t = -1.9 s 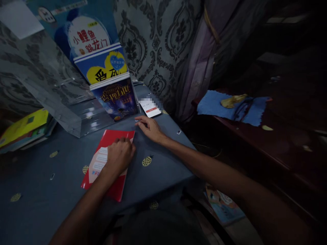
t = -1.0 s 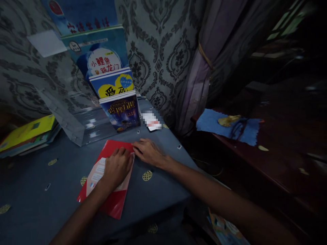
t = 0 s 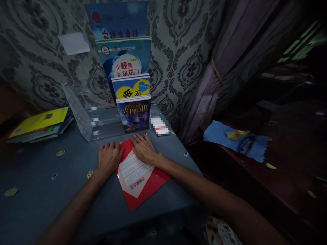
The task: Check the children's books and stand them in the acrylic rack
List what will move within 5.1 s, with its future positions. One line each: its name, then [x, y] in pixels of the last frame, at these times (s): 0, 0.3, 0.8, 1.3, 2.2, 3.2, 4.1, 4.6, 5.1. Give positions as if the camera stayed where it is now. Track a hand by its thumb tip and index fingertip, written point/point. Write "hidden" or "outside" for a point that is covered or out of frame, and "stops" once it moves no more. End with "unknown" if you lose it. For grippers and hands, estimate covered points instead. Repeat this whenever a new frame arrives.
red children's picture book: [139, 170] [138, 171] [139, 169] [137, 169] [135, 170] [141, 198] [146, 180] [135, 138] [124, 133]
left hand: [122, 147]/[118, 148] [121, 147]/[120, 148] [120, 152]/[119, 143] [130, 190]/[127, 164] [131, 206]/[131, 172] outside/[132, 202] [123, 189]/[131, 174] [121, 149]/[117, 137] [114, 142]/[108, 131]
right hand: [132, 148]/[130, 140] [124, 152]/[125, 140] [126, 149]/[129, 137] [125, 149]/[130, 137] [142, 185]/[142, 162] [167, 217]/[150, 196] [170, 196]/[160, 178] [148, 149]/[143, 139] [137, 144]/[134, 135]

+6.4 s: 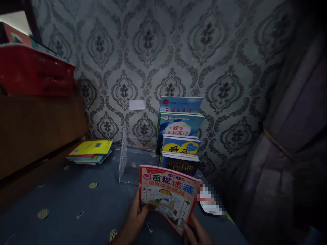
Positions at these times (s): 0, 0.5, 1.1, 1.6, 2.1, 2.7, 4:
red children's picture book: [167, 197] [165, 198] [164, 195] [163, 193] [144, 178] [138, 168] [135, 144]
left hand: [146, 202]/[141, 187] [146, 202]/[140, 186] [144, 201]/[137, 183] [142, 198]/[142, 185] [128, 186]/[128, 175] [124, 175]/[123, 170] [120, 149]/[118, 149]

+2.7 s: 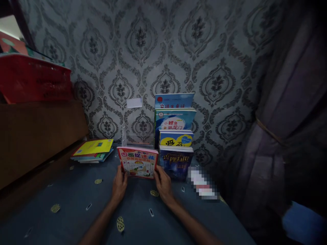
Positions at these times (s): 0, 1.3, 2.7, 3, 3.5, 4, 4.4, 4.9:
red children's picture book: [138, 163] [134, 141] [138, 104] [137, 107] [138, 109] [135, 108] [134, 107] [137, 108]
left hand: [127, 170]/[125, 166] [121, 146]/[119, 146] [124, 110]/[121, 111] [124, 113]/[122, 112] [124, 112]/[123, 111] [119, 102]/[120, 105] [119, 99]/[119, 104] [122, 98]/[123, 101]
right hand: [154, 170]/[151, 166] [151, 142]/[150, 143] [155, 103]/[152, 101] [155, 107]/[152, 105] [154, 108]/[153, 107] [153, 106]/[150, 104] [150, 96]/[147, 94] [149, 91]/[149, 90]

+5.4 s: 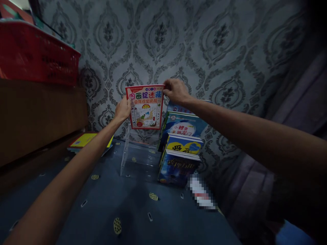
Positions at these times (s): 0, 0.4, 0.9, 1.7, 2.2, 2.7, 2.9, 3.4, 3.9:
red children's picture book: [146, 107] [146, 109] [148, 113] stops
left hand: [129, 98]/[130, 99] [130, 99]/[131, 100] [132, 99]/[134, 100] [135, 106]/[136, 104] [135, 108]/[136, 104] [135, 113]/[138, 110] [134, 114]/[137, 110] [135, 114]/[136, 112] unknown
right hand: [163, 91]/[160, 89] [166, 94]/[161, 92] [166, 98]/[163, 97] [165, 99]/[164, 98] [165, 99]/[164, 99] [164, 98]/[163, 98] [163, 99]/[163, 98] [164, 99]/[163, 97] [166, 99]/[165, 99]

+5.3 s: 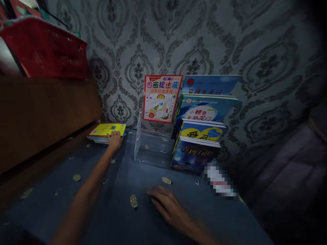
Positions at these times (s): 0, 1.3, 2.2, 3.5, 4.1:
yellow children's book: [108, 130] [113, 147] [111, 173] hidden [205, 231]
left hand: [123, 137]/[120, 132] [114, 167]/[118, 159] [110, 197]/[115, 184] unknown
right hand: [155, 204]/[147, 193] outside [162, 217]/[148, 219] [195, 201]/[186, 193] [202, 202]/[194, 198]

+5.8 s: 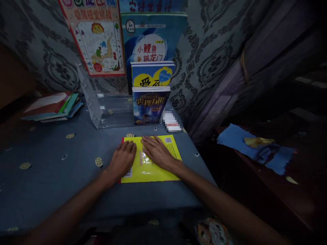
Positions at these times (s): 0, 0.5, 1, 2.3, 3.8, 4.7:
left hand: [132, 151]/[136, 146] [123, 145]/[126, 145] [124, 144]/[125, 146] [171, 156]/[176, 151] [129, 138]/[135, 137] [128, 139]/[135, 137]
right hand: [143, 148]/[138, 141] [129, 150]/[124, 146] [138, 152]/[135, 142] [175, 142]/[168, 133] [128, 152]/[125, 149] [130, 186]/[124, 177]

